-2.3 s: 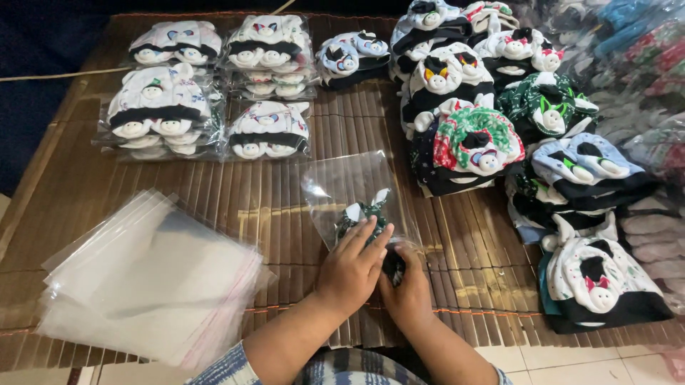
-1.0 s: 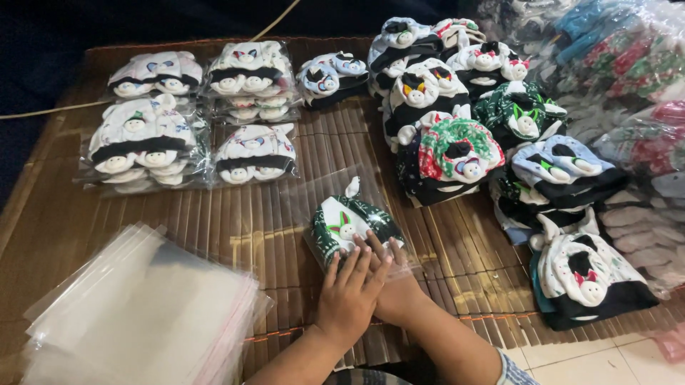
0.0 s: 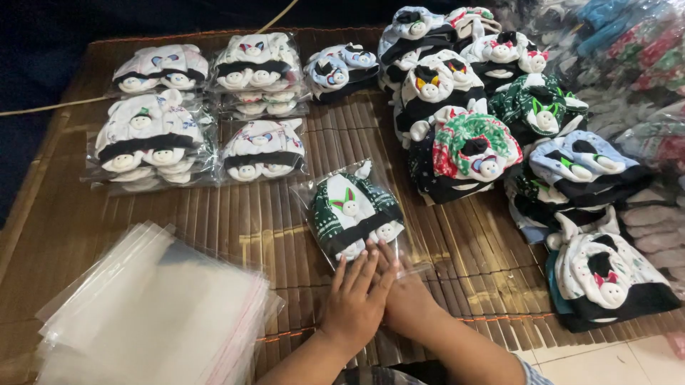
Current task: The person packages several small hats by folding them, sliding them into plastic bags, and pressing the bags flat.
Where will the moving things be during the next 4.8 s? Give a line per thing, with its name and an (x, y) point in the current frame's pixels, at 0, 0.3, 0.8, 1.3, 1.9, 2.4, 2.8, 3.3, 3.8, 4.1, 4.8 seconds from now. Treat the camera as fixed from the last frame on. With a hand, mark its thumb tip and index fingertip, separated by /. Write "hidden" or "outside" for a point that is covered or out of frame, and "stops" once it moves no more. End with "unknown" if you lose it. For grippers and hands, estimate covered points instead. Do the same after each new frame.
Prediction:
green patterned baby hat set: (354, 215) (355, 212) (350, 218) (352, 220) (348, 202) (348, 217) stops
clear plastic bag: (359, 225) (359, 230) (352, 237) (355, 240) (350, 200) (348, 238) (351, 245) stops
left hand: (383, 289)/(395, 261) (350, 295)/(353, 272) (310, 306)/(323, 283) (312, 253)/(300, 241) (288, 184)/(274, 173) (309, 259)/(304, 243) (343, 212)/(338, 185) (349, 220)/(335, 192) (347, 218)/(335, 193) (344, 210)/(332, 184) (343, 209)/(330, 185)
right hand: (372, 298)/(360, 260) (430, 267)/(429, 279) (397, 251)/(404, 239) (401, 239)/(408, 228) (410, 174)/(409, 163) (396, 250)/(399, 225) (351, 208)/(346, 187) (350, 214)/(344, 189) (351, 214)/(344, 192) (353, 210)/(344, 183) (349, 210)/(342, 187)

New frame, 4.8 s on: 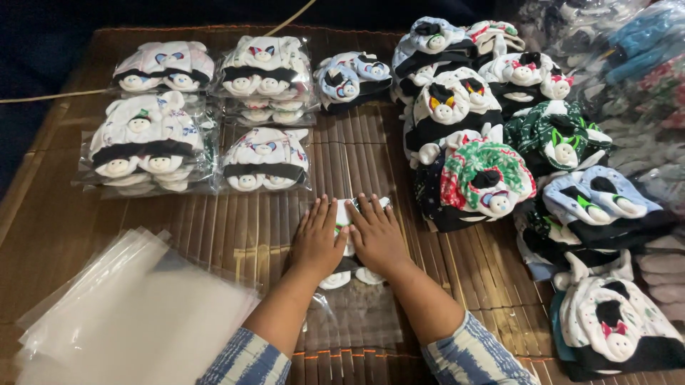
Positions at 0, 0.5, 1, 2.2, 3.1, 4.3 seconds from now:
clear plastic bag: (349, 268) (358, 268) (354, 269) (356, 240) (356, 242) (357, 249)
left hand: (346, 227)/(335, 200) (311, 261)/(295, 243) (306, 278)/(301, 270) (304, 277)/(294, 238) (302, 308)/(309, 266) (363, 226)/(357, 198)
right hand: (352, 229)/(347, 203) (405, 253)/(414, 247) (408, 282)/(409, 277) (417, 271)/(423, 245) (413, 278)/(420, 250) (366, 231)/(365, 204)

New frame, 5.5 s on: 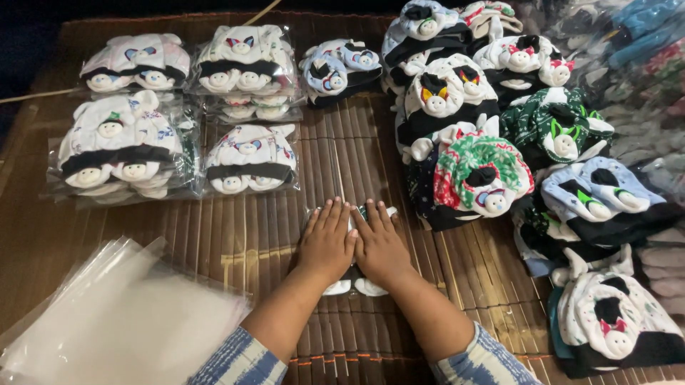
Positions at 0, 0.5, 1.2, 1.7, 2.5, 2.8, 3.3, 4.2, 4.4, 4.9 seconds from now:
left hand: (355, 232)/(347, 204) (353, 232)/(341, 203) (352, 233)/(339, 206) (342, 232)/(326, 204) (333, 234)/(316, 206) (355, 249)/(351, 219) (354, 249)/(349, 220) (357, 252)/(332, 216) (344, 242)/(326, 210) (313, 296)/(295, 285)
right hand: (357, 236)/(354, 210) (357, 240)/(356, 211) (355, 241)/(360, 211) (360, 239)/(371, 209) (361, 244)/(370, 209) (363, 254)/(360, 223) (360, 254)/(357, 225) (363, 258)/(365, 226) (364, 261)/(368, 227) (362, 312)/(354, 272)

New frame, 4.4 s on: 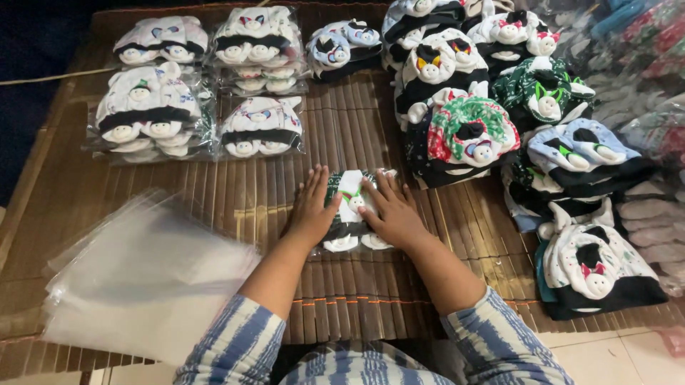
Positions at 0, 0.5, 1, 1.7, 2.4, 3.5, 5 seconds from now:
green patterned baby hat set: (355, 209) (357, 210) (362, 215) (275, 121) (268, 132) stops
clear plastic bag: (355, 211) (357, 212) (364, 216) (275, 123) (269, 133) stops
stack of clear plastic bags: (150, 281) (150, 281) (150, 281) (150, 281) (150, 281) (150, 281) (161, 289)
left hand: (342, 193)/(326, 166) (314, 241)/(299, 236) (341, 216)/(324, 212) (250, 125)/(245, 114) (291, 121)/(273, 100) (280, 191)/(269, 163) (230, 212)/(214, 204)
right hand: (360, 209)/(365, 182) (357, 253)/(351, 218) (366, 267)/(354, 239) (374, 263)/(371, 231) (368, 269)/(368, 236) (372, 272)/(371, 235) (375, 268)/(371, 238)

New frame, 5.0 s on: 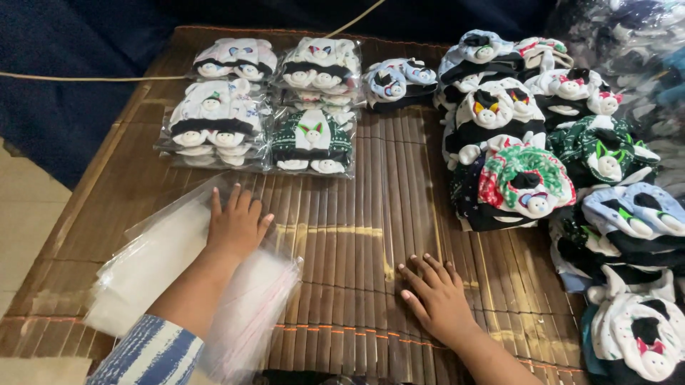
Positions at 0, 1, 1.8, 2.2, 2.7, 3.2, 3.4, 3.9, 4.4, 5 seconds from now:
light blue baby hat with ears: (400, 84) (400, 84) (393, 76) (391, 78) (393, 76) (406, 53) (409, 49) (383, 206) (389, 240) (389, 240)
light blue baby bootie: (386, 82) (386, 82) (386, 82) (377, 79) (381, 76) (392, 52) (392, 50) (386, 227) (387, 274) (387, 274)
light blue baby bootie: (418, 73) (418, 73) (414, 62) (404, 61) (402, 60) (427, 35) (428, 32) (423, 203) (428, 256) (425, 254)
stack of clear plastic bags: (187, 280) (198, 264) stops
left hand: (269, 216)/(254, 206) (329, 208)/(327, 209) (328, 213)/(329, 208) (328, 214)/(330, 207) (328, 214)/(329, 208) (327, 218)/(330, 210) (328, 215)/(332, 205) (330, 212)/(329, 209) (321, 192)/(316, 198) (283, 180)/(296, 189)
right hand: (404, 295)/(403, 264) (416, 77)/(424, 97) (414, 82)/(435, 74) (405, 80)/(416, 68) (407, 76)/(414, 59) (451, 55)/(425, 47) (429, 49)/(437, 49) (417, 211)/(431, 214) (419, 273)/(438, 252) (299, 321)/(293, 293)

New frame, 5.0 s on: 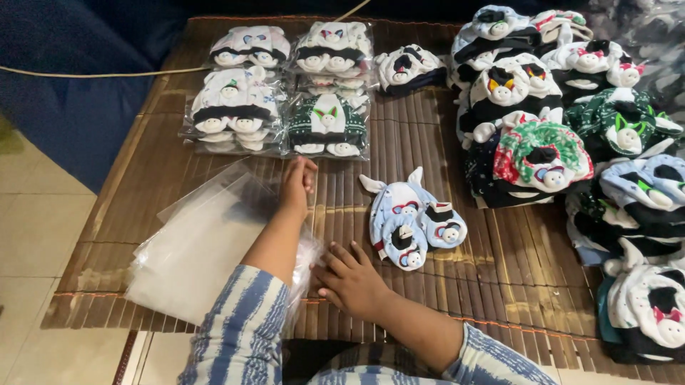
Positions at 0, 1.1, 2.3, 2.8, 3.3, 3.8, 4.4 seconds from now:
light blue baby hat with ears: (402, 211) (402, 211) (413, 217) (410, 211) (406, 218) (414, 227) (416, 235)
light blue baby bootie: (406, 245) (388, 236) (334, 216) (334, 216) (334, 216) (339, 217) (340, 228)
light blue baby bootie: (442, 225) (442, 245) (478, 228) (483, 233) (487, 238) stops
stack of clear plastic bags: (219, 248) (227, 253) (227, 253) (227, 253) (227, 253) (227, 253) (239, 271)
left hand: (299, 159)/(312, 168) (389, 242)/(384, 222) (399, 234)/(410, 219) (382, 210)/(387, 205) (370, 233)/(379, 210) (356, 236)/(357, 225) (222, 181)/(196, 146)
right hand: (321, 291)/(314, 266) (440, 244)/(453, 231) (456, 260)/(455, 219) (450, 222)/(434, 205) (444, 232)/(426, 219) (369, 264)/(362, 221) (343, 246)/(333, 231)

